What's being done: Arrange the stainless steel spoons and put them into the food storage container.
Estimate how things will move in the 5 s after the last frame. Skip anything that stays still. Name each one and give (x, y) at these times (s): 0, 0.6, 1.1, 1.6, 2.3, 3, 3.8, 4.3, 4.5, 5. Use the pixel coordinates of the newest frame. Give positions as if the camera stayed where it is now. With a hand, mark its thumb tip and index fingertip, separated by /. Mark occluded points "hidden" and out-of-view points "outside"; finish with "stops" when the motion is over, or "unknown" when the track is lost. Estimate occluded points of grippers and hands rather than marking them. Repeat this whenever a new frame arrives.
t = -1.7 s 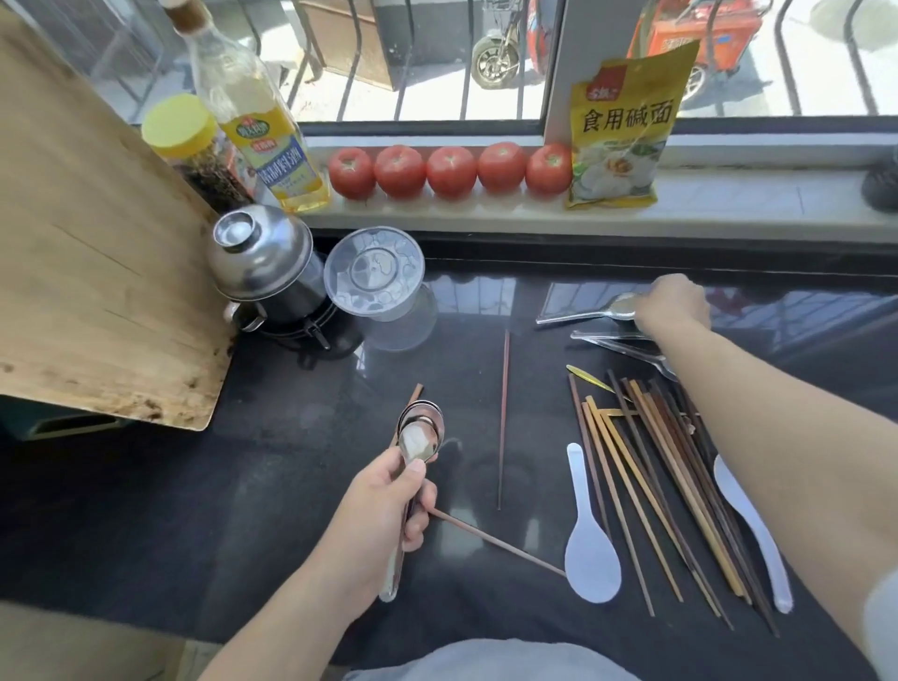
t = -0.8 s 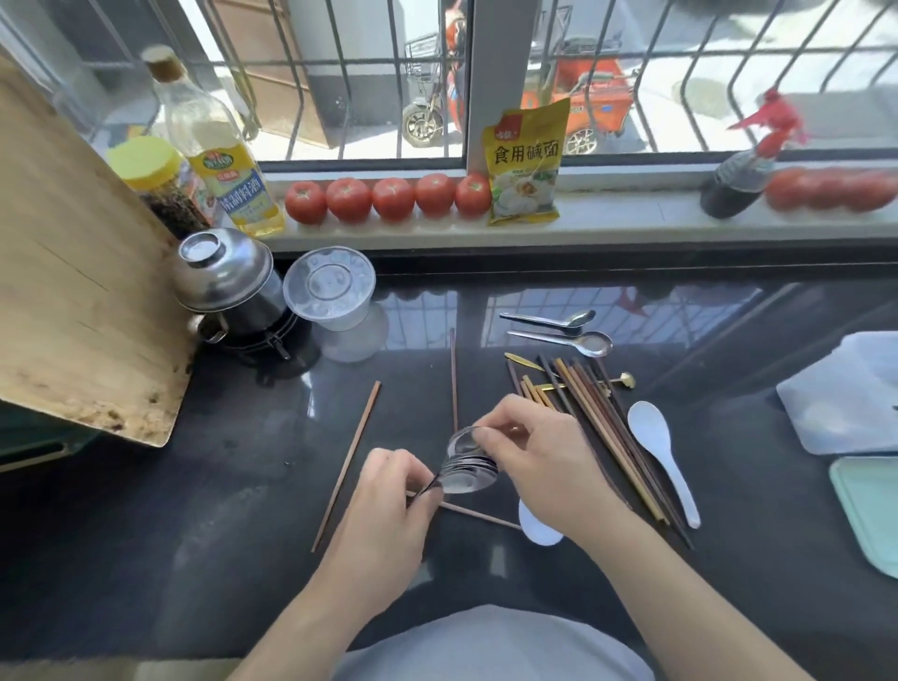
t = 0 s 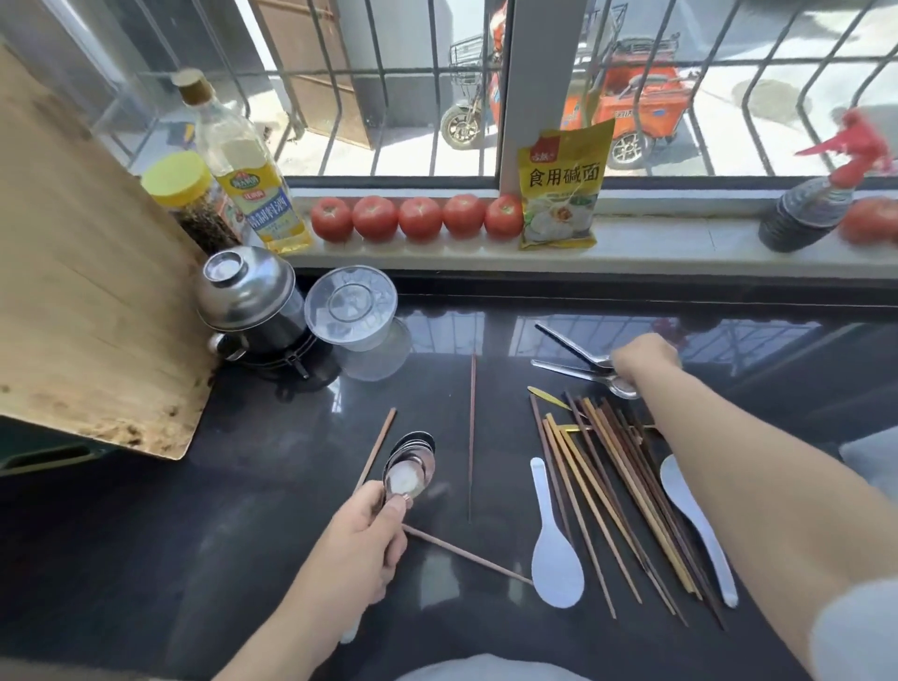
bunch of stainless steel spoons: (403, 484) (440, 474) (464, 533) (420, 493) (441, 516) (476, 572) (685, 648) (634, 667) (697, 603) outside
stainless steel spoon: (578, 350) (461, 439) (471, 515) hidden hidden hidden hidden hidden hidden hidden
stainless steel spoon: (589, 376) (589, 376) (589, 376) (583, 382) (467, 527) hidden hidden hidden hidden hidden
left hand: (399, 498)/(398, 519) (421, 484)/(422, 431) (436, 530)/(437, 554) (425, 511)/(434, 532) (465, 529)/(465, 548) (489, 602)/(503, 615) (727, 660)/outside (640, 675)/outside (669, 654)/(667, 642) outside
right hand: (621, 355)/(637, 363) (511, 418)/(501, 415) (494, 500)/(486, 500) (622, 372)/(638, 371) (484, 433)/(477, 456) (501, 470)/(488, 513) (695, 546)/(675, 524) (637, 621)/(607, 598) (680, 587)/(685, 591) outside

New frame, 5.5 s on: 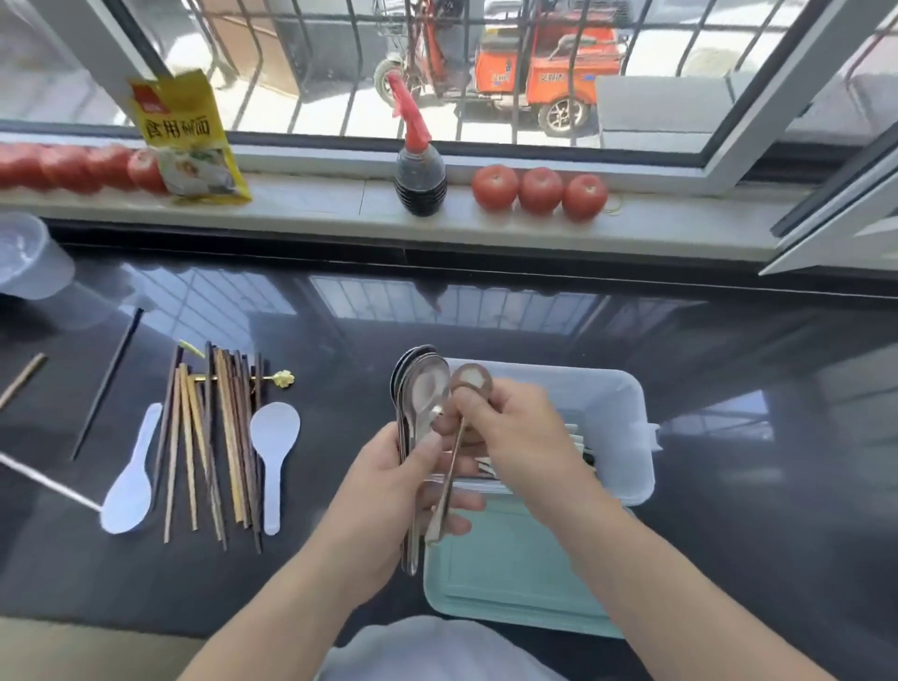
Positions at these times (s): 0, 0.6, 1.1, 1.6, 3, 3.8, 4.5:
bunch of stainless steel spoons: (414, 442) (340, 461) (407, 472) (336, 478) (346, 478) (417, 481) (366, 493)
stainless steel spoon: (456, 447) (472, 464) hidden hidden hidden hidden hidden
stainless steel spoon: hidden hidden hidden hidden hidden (435, 465) (480, 461)
left hand: (439, 429)/(453, 433) (351, 474)/(350, 475) (428, 474)/(436, 475) (356, 488)/(351, 503) (366, 489)/(365, 499) (441, 484)/(448, 481) (384, 499)/(388, 510)
right hand: (459, 394)/(450, 421) (483, 452)/(487, 461) (453, 450)/(454, 465) (532, 389)/(530, 410) (491, 401)/(503, 412) (433, 459)/(442, 480) (495, 456)/(506, 451)

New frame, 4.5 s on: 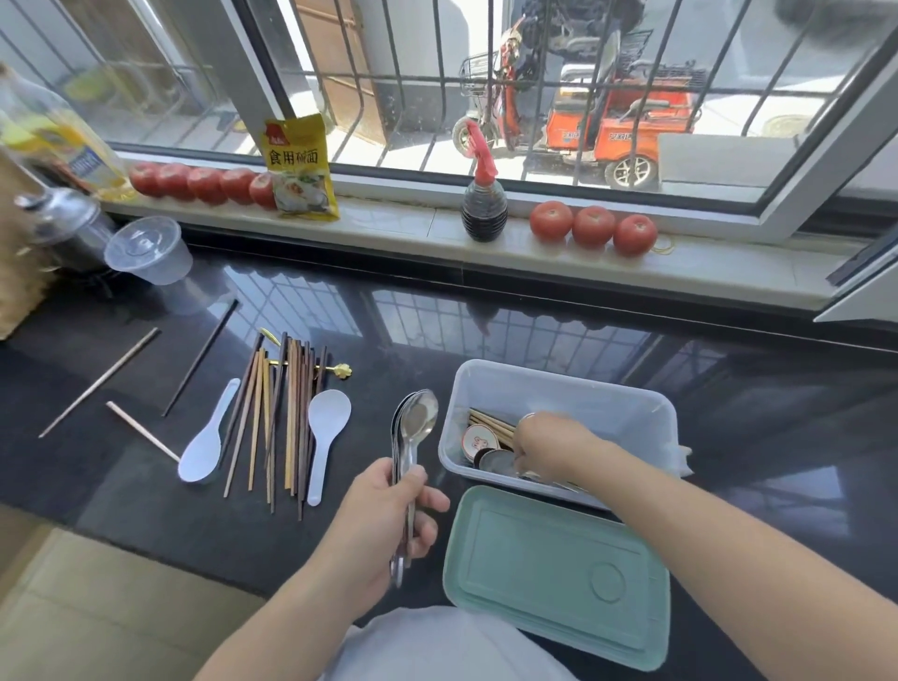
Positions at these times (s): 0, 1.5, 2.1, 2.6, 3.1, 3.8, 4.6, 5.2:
bunch of stainless steel spoons: (406, 461) (392, 449) (436, 449) (407, 448) (415, 448) (408, 450) (441, 448) hidden
stainless steel spoon: hidden hidden (452, 450) (545, 419) (513, 466) hidden hidden hidden
left hand: (421, 468)/(422, 479) (407, 472)/(410, 472) (453, 458)/(457, 468) (420, 463)/(422, 472) (407, 486)/(429, 476) (416, 468)/(428, 472) (443, 470)/(453, 475) (421, 471)/(436, 468)
right hand: (526, 463)/(537, 461) (526, 453)/(537, 457) (453, 422)/(463, 450) (521, 389)/(538, 397) (509, 452)/(529, 454) (546, 353)/(551, 364) (497, 416)/(498, 435) (541, 427)/(553, 434)

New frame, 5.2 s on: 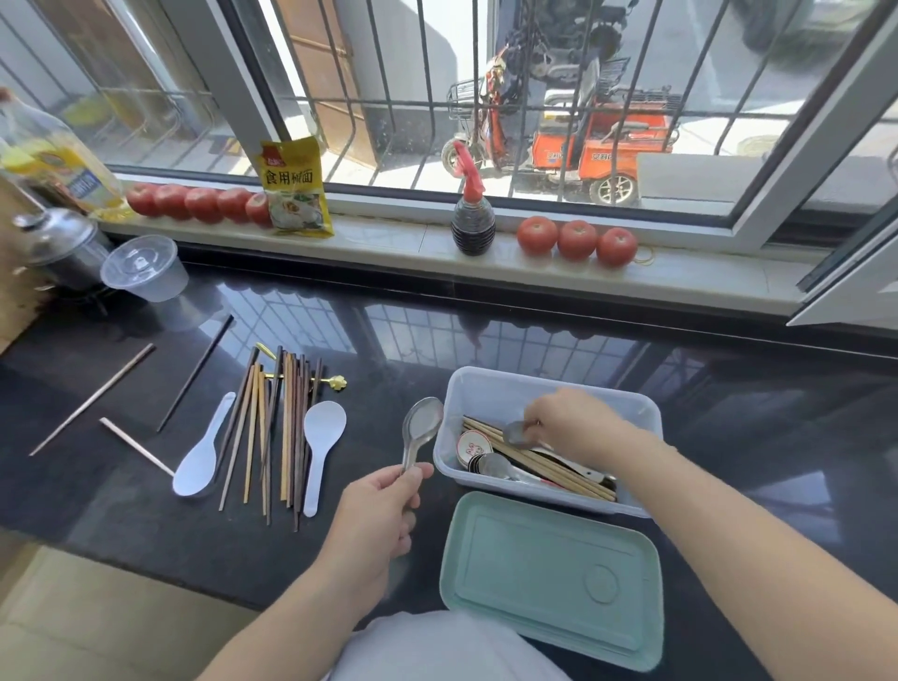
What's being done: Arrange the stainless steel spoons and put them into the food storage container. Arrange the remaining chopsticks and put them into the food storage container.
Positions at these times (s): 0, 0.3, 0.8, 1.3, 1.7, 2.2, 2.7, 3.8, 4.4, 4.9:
stainless steel spoon: (544, 449) (516, 472) hidden hidden hidden hidden hidden hidden hidden hidden
stainless steel spoon: (413, 449) (413, 455) (545, 418) (502, 467) hidden hidden hidden hidden hidden hidden
gold flower-shaped spoon: (306, 379) (306, 379) (306, 379) (306, 379) (306, 379) (306, 379) (284, 376) (106, 385) (159, 375) (334, 448)
slim gold spoon: (267, 351) (267, 351) (267, 351) (267, 351) (267, 351) (267, 351) (267, 351) (278, 363) (288, 371) (389, 637)
left hand: (416, 474)/(431, 471) (408, 475)/(430, 473) (463, 466)/(477, 455) (409, 489)/(421, 474) (360, 495)/(376, 483) (180, 483)/(199, 477) (99, 448)/(115, 446) (86, 398)/(98, 399) (141, 392)/(168, 399) (347, 490)/(340, 505)
right hand: (532, 430)/(544, 437) (507, 460)/(531, 456) (530, 384)/(519, 408) (505, 471)/(508, 466) (452, 431)/(455, 436) (329, 406)/(329, 393) (315, 384)/(312, 389) (302, 380)/(311, 383) (337, 364)/(328, 366) (338, 499)/(330, 536)

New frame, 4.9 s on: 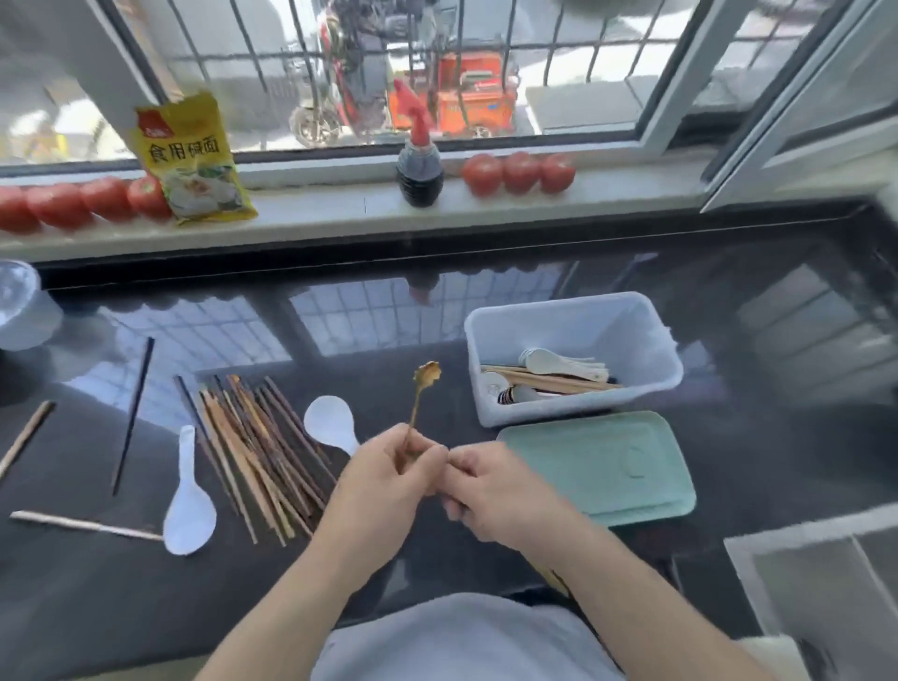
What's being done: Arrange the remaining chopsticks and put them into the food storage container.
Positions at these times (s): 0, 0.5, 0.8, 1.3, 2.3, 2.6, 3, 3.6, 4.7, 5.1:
gold flower-shaped spoon: (414, 414) (435, 382) (452, 395) (521, 386) (556, 338) (556, 342) (554, 342) (559, 348) hidden hidden
slim gold spoon: (540, 562) (576, 341) (548, 346) (554, 339) (554, 339) (554, 339) (554, 339) (554, 339) hidden hidden
white plastic rice paddle: (188, 503) (188, 503) (188, 503) (188, 503) (188, 503) (188, 503) (188, 503) (188, 503) (177, 489) (341, 390)
left hand: (440, 451)/(441, 467) (447, 398)/(465, 408) (457, 413)/(479, 422) (515, 377)/(524, 372) (490, 424)/(490, 410) (501, 422)/(502, 410) (491, 424)/(491, 412) (369, 501)/(382, 487) (16, 606)/(33, 599) (58, 561)/(68, 558)
right hand: (428, 466)/(441, 501) (605, 339)/(579, 353) (578, 345)/(574, 357) (566, 384)/(556, 396) (603, 336)/(583, 335) (599, 339)/(581, 344) (606, 336)/(590, 345) (433, 463)/(427, 477) (219, 511)/(211, 506) (388, 385)/(379, 382)

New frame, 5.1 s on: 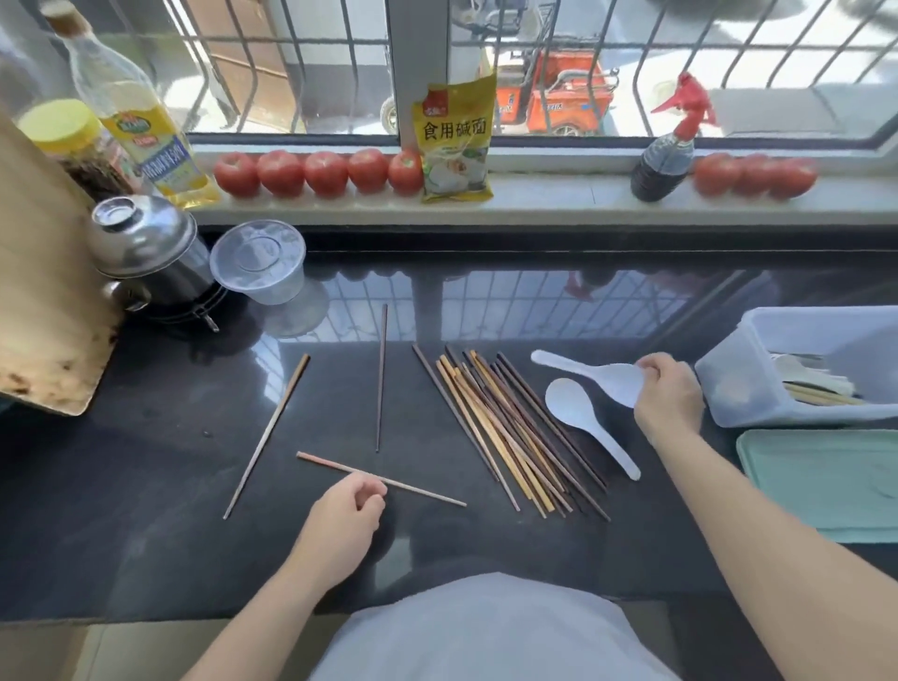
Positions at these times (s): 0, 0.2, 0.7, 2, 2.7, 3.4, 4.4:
white plastic rice paddle: (600, 375) (625, 404) (598, 428) (583, 422) stops
brown wooden chopstick: (267, 435) (267, 435) (267, 435) (324, 497) (363, 482) (273, 480) (336, 504)
brown wooden chopstick: (382, 479) (382, 479) (382, 479) (382, 479) (392, 476) (276, 491) (337, 503)
dark wooden chopstick: (380, 376) (380, 376) (380, 376) (380, 376) (380, 376) (367, 434) (346, 502)
dark wooden chopstick: (464, 427) (464, 427) (464, 427) (464, 427) (464, 427) (464, 427) (428, 403)
left hand: (374, 501)/(386, 500) (411, 474)/(421, 476) (369, 486)/(382, 482) (357, 499)/(394, 515) (372, 492)/(386, 524) (292, 473)/(316, 475) (364, 509)/(369, 531)
right hand: (656, 374)/(637, 371) (630, 356)/(606, 364) (546, 390)/(534, 393) (357, 549)/(363, 563) (404, 449)/(399, 447) (429, 444)/(410, 426) (460, 431)/(449, 422)

